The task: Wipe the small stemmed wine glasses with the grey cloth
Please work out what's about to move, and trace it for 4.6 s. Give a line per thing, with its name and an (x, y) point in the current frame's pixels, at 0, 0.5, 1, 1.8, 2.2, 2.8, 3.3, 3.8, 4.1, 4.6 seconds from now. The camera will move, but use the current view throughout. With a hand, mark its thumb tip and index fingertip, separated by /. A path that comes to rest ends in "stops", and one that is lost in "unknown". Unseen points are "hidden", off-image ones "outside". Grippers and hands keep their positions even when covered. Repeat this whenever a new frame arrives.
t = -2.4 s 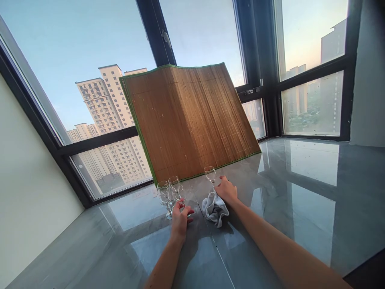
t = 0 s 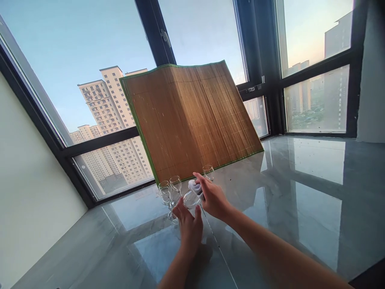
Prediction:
grey cloth: (196, 188) (200, 189) (201, 187) (196, 197) (197, 196) (200, 194) (199, 193) (194, 192) stops
left hand: (195, 205)/(183, 198) (195, 204)/(185, 196) (193, 202)/(186, 195) (193, 202)/(188, 194) (194, 203)/(190, 194) (194, 199)/(193, 195) (192, 199)/(194, 200) (190, 200)/(185, 194) stops
right hand: (204, 197)/(194, 173) (205, 191)/(201, 171) (203, 187)/(206, 171) (197, 187)/(191, 182) (199, 180)/(193, 178) (201, 183)/(198, 179) (199, 184)/(198, 177) (202, 187)/(199, 169) (198, 194)/(193, 175) (198, 190)/(198, 173)

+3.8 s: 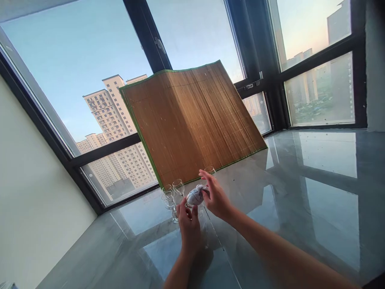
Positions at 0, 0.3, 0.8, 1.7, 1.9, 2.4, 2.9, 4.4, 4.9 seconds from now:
grey cloth: (196, 196) (194, 196) (196, 195) (195, 196) (198, 200) (203, 200) (201, 210) (197, 206) (203, 197)
small stemmed wine glass: (189, 202) (188, 202) (188, 202) (188, 203) (190, 205) (189, 203) (196, 198) (221, 186) (221, 186)
small stemmed wine glass: (171, 206) (171, 206) (171, 206) (171, 206) (171, 206) (171, 206) (171, 206) (184, 205) (191, 204)
left hand: (193, 204)/(187, 198) (191, 204)/(186, 198) (191, 205)/(185, 198) (193, 205)/(185, 198) (196, 206)/(188, 199) (187, 202)/(190, 202) (190, 204)/(198, 205) (189, 209)/(184, 203) (194, 217)/(191, 204)
right hand: (204, 191)/(199, 172) (200, 198)/(194, 179) (200, 194)/(200, 177) (201, 195)/(196, 180) (201, 189)/(200, 182) (203, 190)/(204, 181) (199, 202)/(203, 183) (198, 202)/(193, 189) (207, 192)/(201, 182)

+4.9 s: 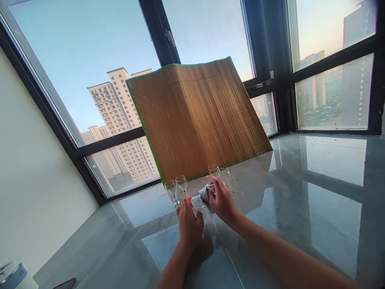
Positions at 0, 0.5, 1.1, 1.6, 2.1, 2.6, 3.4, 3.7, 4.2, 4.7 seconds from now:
grey cloth: (207, 193) (198, 200) (198, 198) (198, 199) (196, 202) (198, 203) (199, 197) (200, 195) (205, 190) hidden
small stemmed wine glass: (194, 199) (190, 202) (188, 201) (189, 202) (189, 203) (190, 204) (190, 201) (190, 200) (192, 199) (182, 198)
left hand: (196, 212)/(194, 199) (190, 210)/(189, 199) (189, 208)/(187, 197) (189, 209)/(189, 196) (188, 210)/(189, 196) (190, 214)/(193, 199) unknown
right hand: (211, 188)/(206, 178) (203, 207)/(196, 189) (203, 200)/(203, 181) (203, 198)/(200, 186) (205, 216)/(192, 187) (206, 213)/(196, 185) (205, 197)/(201, 182) (206, 194)/(205, 181) (212, 190)/(212, 177) unknown

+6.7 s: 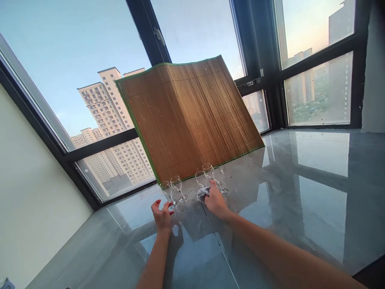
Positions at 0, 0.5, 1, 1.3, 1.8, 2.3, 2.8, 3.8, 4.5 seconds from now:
grey cloth: (203, 193) (201, 202) (201, 199) (198, 204) (194, 201) (194, 193) (192, 192) (192, 205) (194, 196)
small stemmed wine glass: (168, 193) (167, 193) (169, 199) (175, 202) (178, 201) (176, 203) (176, 202) (183, 204) (183, 200)
left hand: (168, 201)/(161, 201) (171, 200)/(163, 196) (175, 202)/(172, 200) (182, 203)/(178, 201) (178, 206)/(178, 200) (179, 210)/(182, 202) (176, 209)/(177, 202) (182, 214)/(185, 203) (187, 205)/(185, 196)
right hand: (209, 197)/(209, 182) (209, 207)/(205, 204) (208, 203)/(204, 200) (206, 206)/(202, 203) (203, 202)/(197, 200) (201, 199)/(192, 188) (198, 197)/(194, 182) (194, 208)/(196, 184) (203, 197)/(199, 182)

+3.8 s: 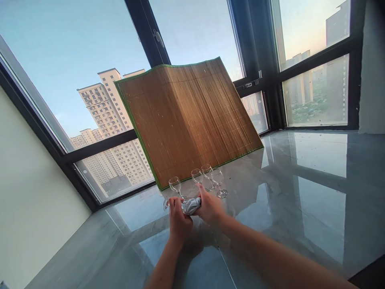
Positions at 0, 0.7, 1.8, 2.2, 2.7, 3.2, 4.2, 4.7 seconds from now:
grey cloth: (191, 206) (193, 198) (188, 196) (190, 200) (194, 196) (193, 199) (193, 198) (194, 206)
small stemmed wine glass: (182, 206) (182, 202) (179, 199) (182, 202) (180, 201) (181, 201) (171, 198) (171, 200)
left hand: (181, 215)/(184, 204) (186, 207)/(185, 197) (188, 203)/(180, 193) (192, 206)/(186, 197) (188, 204)/(181, 198) (188, 205)/(182, 199) (161, 198)/(174, 199) (163, 200)/(176, 199)
right hand: (193, 209)/(195, 185) (202, 199)/(198, 183) (198, 204)/(190, 184) (200, 204)/(190, 187) (203, 191)/(199, 183) (195, 205)/(189, 181) (196, 200)/(192, 187) (196, 204)/(193, 193)

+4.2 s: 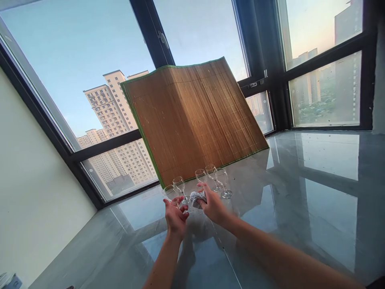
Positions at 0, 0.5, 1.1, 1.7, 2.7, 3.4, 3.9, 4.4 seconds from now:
grey cloth: (198, 198) (198, 206) (199, 202) (195, 228) (199, 221) (202, 217) (200, 217) (196, 213)
small stemmed wine glass: (175, 197) (176, 200) (183, 199) (184, 197) (196, 192) (207, 188) stops
small stemmed wine glass: (180, 187) (180, 187) (180, 187) (180, 187) (177, 191) (176, 195) (177, 195) (183, 198)
left hand: (166, 197)/(178, 198) (168, 200)/(180, 199) (179, 197)/(190, 198) (182, 214)/(188, 206) (183, 210)/(186, 204) (178, 205)/(178, 204) (180, 200)/(168, 194) (179, 207)/(179, 193)
right hand: (201, 200)/(197, 187) (200, 204)/(198, 193) (204, 201)/(196, 194) (200, 229)/(190, 225) (203, 221)/(200, 219) (207, 214)/(204, 212) (204, 213)/(200, 210) (200, 215)/(191, 196)

